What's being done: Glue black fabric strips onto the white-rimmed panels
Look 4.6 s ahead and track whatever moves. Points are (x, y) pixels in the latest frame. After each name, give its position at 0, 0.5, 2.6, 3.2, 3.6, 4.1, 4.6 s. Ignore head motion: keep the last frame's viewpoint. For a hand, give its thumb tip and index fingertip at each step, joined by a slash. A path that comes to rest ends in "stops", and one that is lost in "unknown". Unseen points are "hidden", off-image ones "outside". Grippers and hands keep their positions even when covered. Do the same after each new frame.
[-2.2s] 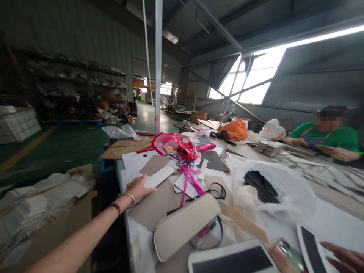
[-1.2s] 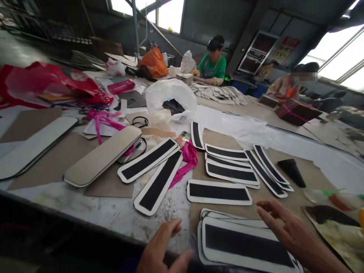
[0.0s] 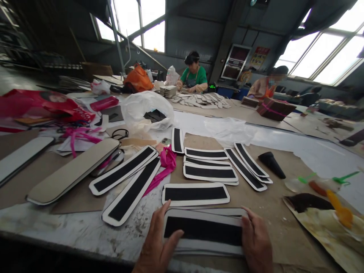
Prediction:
stack of black-striped white-rimmed panels: (204, 230) (204, 229) (184, 234) stops
bundle of beige-backed panels: hidden hidden (108, 245) (131, 234) (136, 231) (127, 232) (130, 234)
white-rimmed panel with black strip: hidden hidden (199, 235) (208, 228) (165, 224) (124, 226) (126, 229)
white-rimmed panel with black strip: (196, 194) (196, 194) (196, 194) (196, 194) (196, 194) (192, 193) (192, 183)
left hand: (175, 225)/(168, 200) (176, 220)/(172, 200) (79, 256)/(144, 243) (137, 229)/(153, 232) (138, 247)/(157, 227) (131, 222)/(155, 228) (132, 230)/(153, 225)
right hand: (249, 218)/(247, 209) (223, 246)/(223, 208) (137, 246)/(141, 266) (206, 247)/(191, 214) (164, 218)/(170, 186) (197, 201)/(188, 189) (195, 177)/(198, 186)

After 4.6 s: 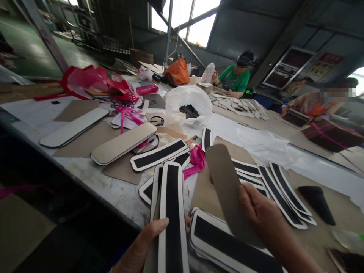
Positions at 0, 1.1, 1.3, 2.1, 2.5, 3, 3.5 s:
bundle of beige-backed panels: (166, 220) (166, 237) (172, 235) (162, 232) (170, 234) (169, 231) (168, 228)
white-rimmed panel with black strip: (230, 193) (170, 234) (176, 232) (160, 223) (168, 218) hidden hidden
white-rimmed panel with black strip: (232, 244) (234, 234) (221, 240) (177, 230) (185, 231) hidden hidden
white-rimmed panel with black strip: hidden hidden (238, 245) (234, 241) (224, 230) (182, 231) (173, 227)
left hand: (170, 217)/(185, 220) (174, 231)/(186, 236) (178, 237)/(188, 232) (175, 232)/(187, 233) (179, 235)/(194, 228) unknown
right hand: (238, 190)/(237, 199) (233, 254)/(227, 218) (210, 238)/(213, 203) (239, 261)/(228, 225) (230, 209)/(209, 221) (189, 210)/(187, 211) (229, 264)/(226, 228)

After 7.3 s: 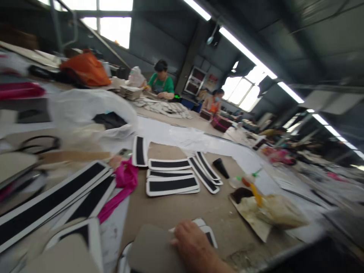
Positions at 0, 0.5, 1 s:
white-rimmed panel with black strip: (156, 250) (162, 252) (168, 253)

